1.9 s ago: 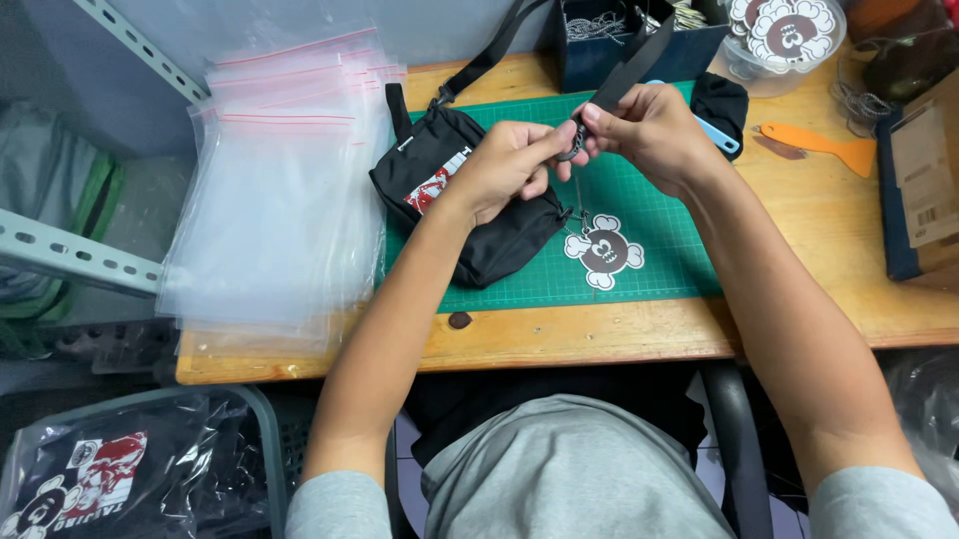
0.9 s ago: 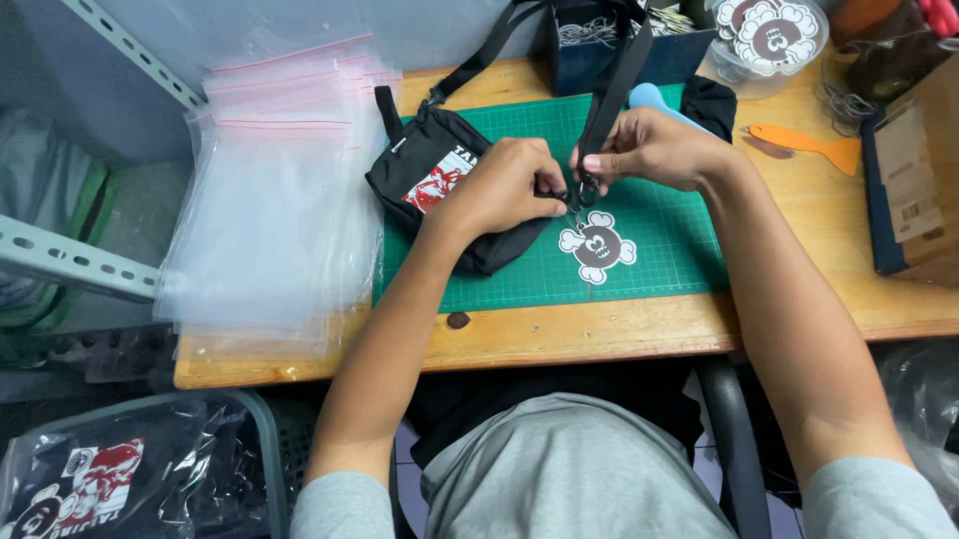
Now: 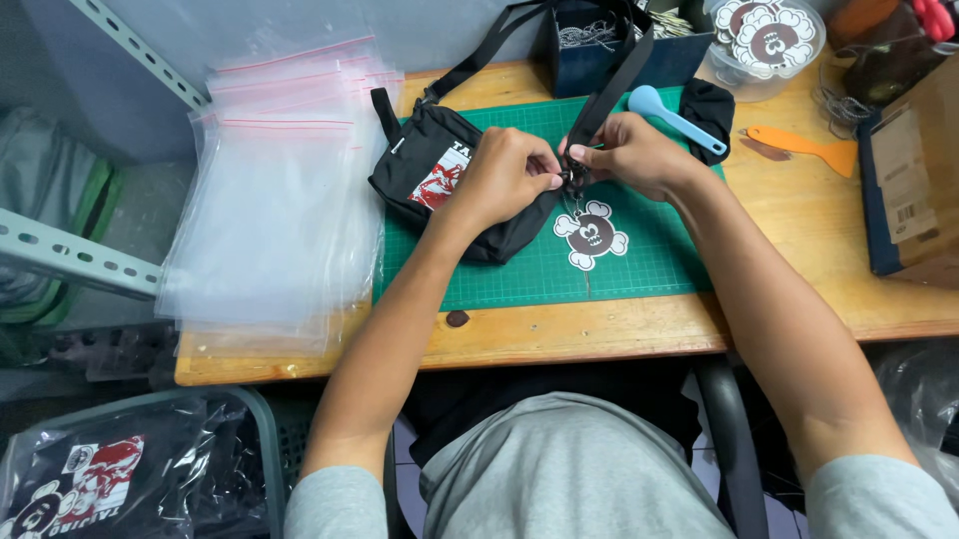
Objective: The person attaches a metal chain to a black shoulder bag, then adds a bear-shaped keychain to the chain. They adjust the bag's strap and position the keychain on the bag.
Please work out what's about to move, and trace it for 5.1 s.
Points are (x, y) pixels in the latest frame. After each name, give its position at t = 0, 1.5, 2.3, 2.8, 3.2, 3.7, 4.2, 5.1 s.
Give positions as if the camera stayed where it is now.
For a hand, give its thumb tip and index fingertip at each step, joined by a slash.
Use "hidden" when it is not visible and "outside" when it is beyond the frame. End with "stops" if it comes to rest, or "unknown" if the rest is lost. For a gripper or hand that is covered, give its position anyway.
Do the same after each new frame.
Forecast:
black shoulder bag with red print and strap: (465, 183) (525, 245) (533, 262) (534, 264) (529, 261) (529, 261) (528, 260) (507, 245)
left hand: (557, 182)/(558, 174) (460, 148)/(415, 137) (463, 156)/(440, 156) (460, 147)/(420, 103) (387, 153)/(407, 130) (439, 141)/(436, 104) (475, 172)/(516, 173) (475, 178)/(447, 165)
right hand: (564, 155)/(565, 157) (567, 150)/(592, 159) (567, 127)/(563, 138) (551, 180)/(585, 180) (620, 126)/(636, 145) (546, 180)/(553, 158) (573, 135)/(527, 125) (529, 176)/(541, 159)

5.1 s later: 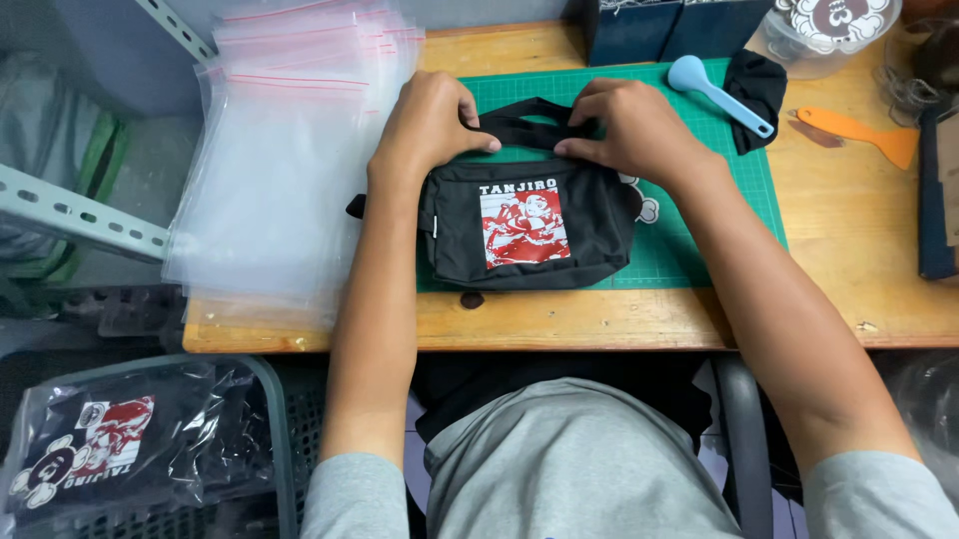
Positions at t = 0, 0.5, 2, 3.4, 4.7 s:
black shoulder bag with red print and strap: (529, 223) (531, 219) (532, 219) (540, 217) (550, 198)
left hand: (500, 148)/(470, 133) (504, 146)/(477, 137) (493, 144)/(472, 129) (513, 184)/(500, 166) (536, 111)/(536, 109)
right hand: (558, 150)/(573, 132) (577, 135)/(564, 79) (583, 131)/(577, 121) (593, 121)/(600, 113) (575, 151)/(557, 143)

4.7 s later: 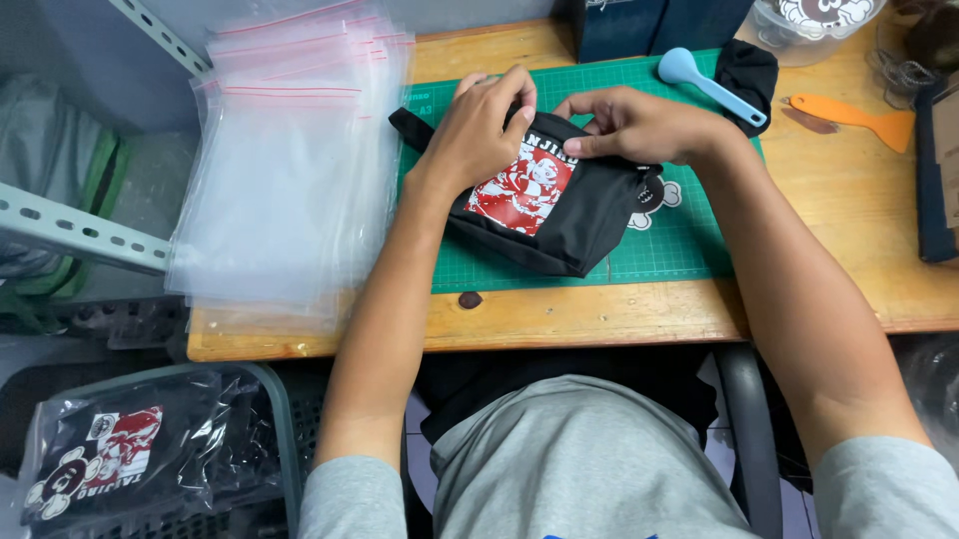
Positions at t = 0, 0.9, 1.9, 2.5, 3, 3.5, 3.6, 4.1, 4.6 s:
black shoulder bag with red print and strap: (542, 195) (549, 165) (525, 167) (514, 157) (517, 162) (529, 161) stops
brown and white bear-shaped keychain tag: (649, 195) (649, 195) (649, 195) (665, 137) (670, 70) (625, 60) (626, 61) (637, 56) (652, 77)
left hand: (525, 109)/(525, 107) (526, 87)/(506, 105) (486, 109)/(477, 113) (474, 101)/(465, 110) (480, 104)/(480, 106) (490, 110)/(492, 112) (491, 111)/(492, 109) (504, 116)/(486, 107) (506, 117)/(489, 101)
right hand: (565, 147)/(547, 140) (568, 102)/(582, 110) (644, 139)/(632, 123) (638, 112)/(655, 115) (660, 43)/(652, 51) (633, 36)/(616, 28) (634, 36)/(614, 32) (653, 38)/(629, 23) (664, 48)/(648, 38)

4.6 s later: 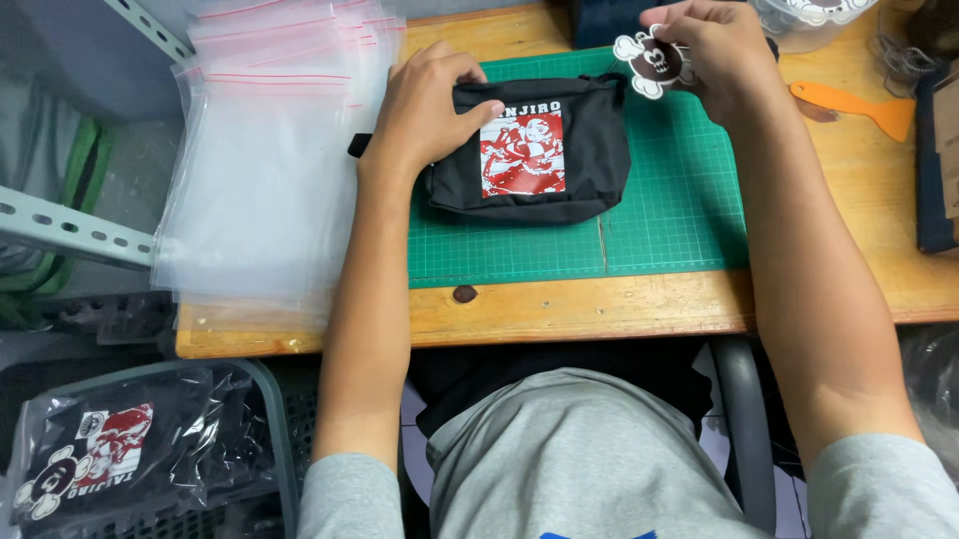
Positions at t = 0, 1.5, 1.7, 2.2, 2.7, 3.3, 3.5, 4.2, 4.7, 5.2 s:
black shoulder bag with red print and strap: (526, 150) (531, 166) (532, 162) (531, 162) (530, 168) stops
brown and white bear-shaped keychain tag: (655, 61) (649, 79) (645, 76) (625, 73) (613, 72) (625, 53) (624, 51) (602, 101) (552, 141) (550, 142)
left hand: (499, 106)/(482, 89) (581, 155)/(584, 94) (576, 143)/(585, 70) (573, 147)/(584, 65) (574, 145)/(584, 86) (578, 127)/(578, 105) (571, 121)/(576, 99) (554, 119)/(547, 100) (524, 109)/(521, 110) (527, 88)/(501, 116)
right hand: (661, 33)/(645, 24) (626, 51)/(611, 51) (637, 55)/(619, 49) (619, 62)/(603, 44) (617, 60)/(607, 39) (630, 56)/(615, 26) (621, 39)/(612, 29) (596, 61)/(594, 59) (564, 134)/(582, 132) (549, 123)/(539, 107)

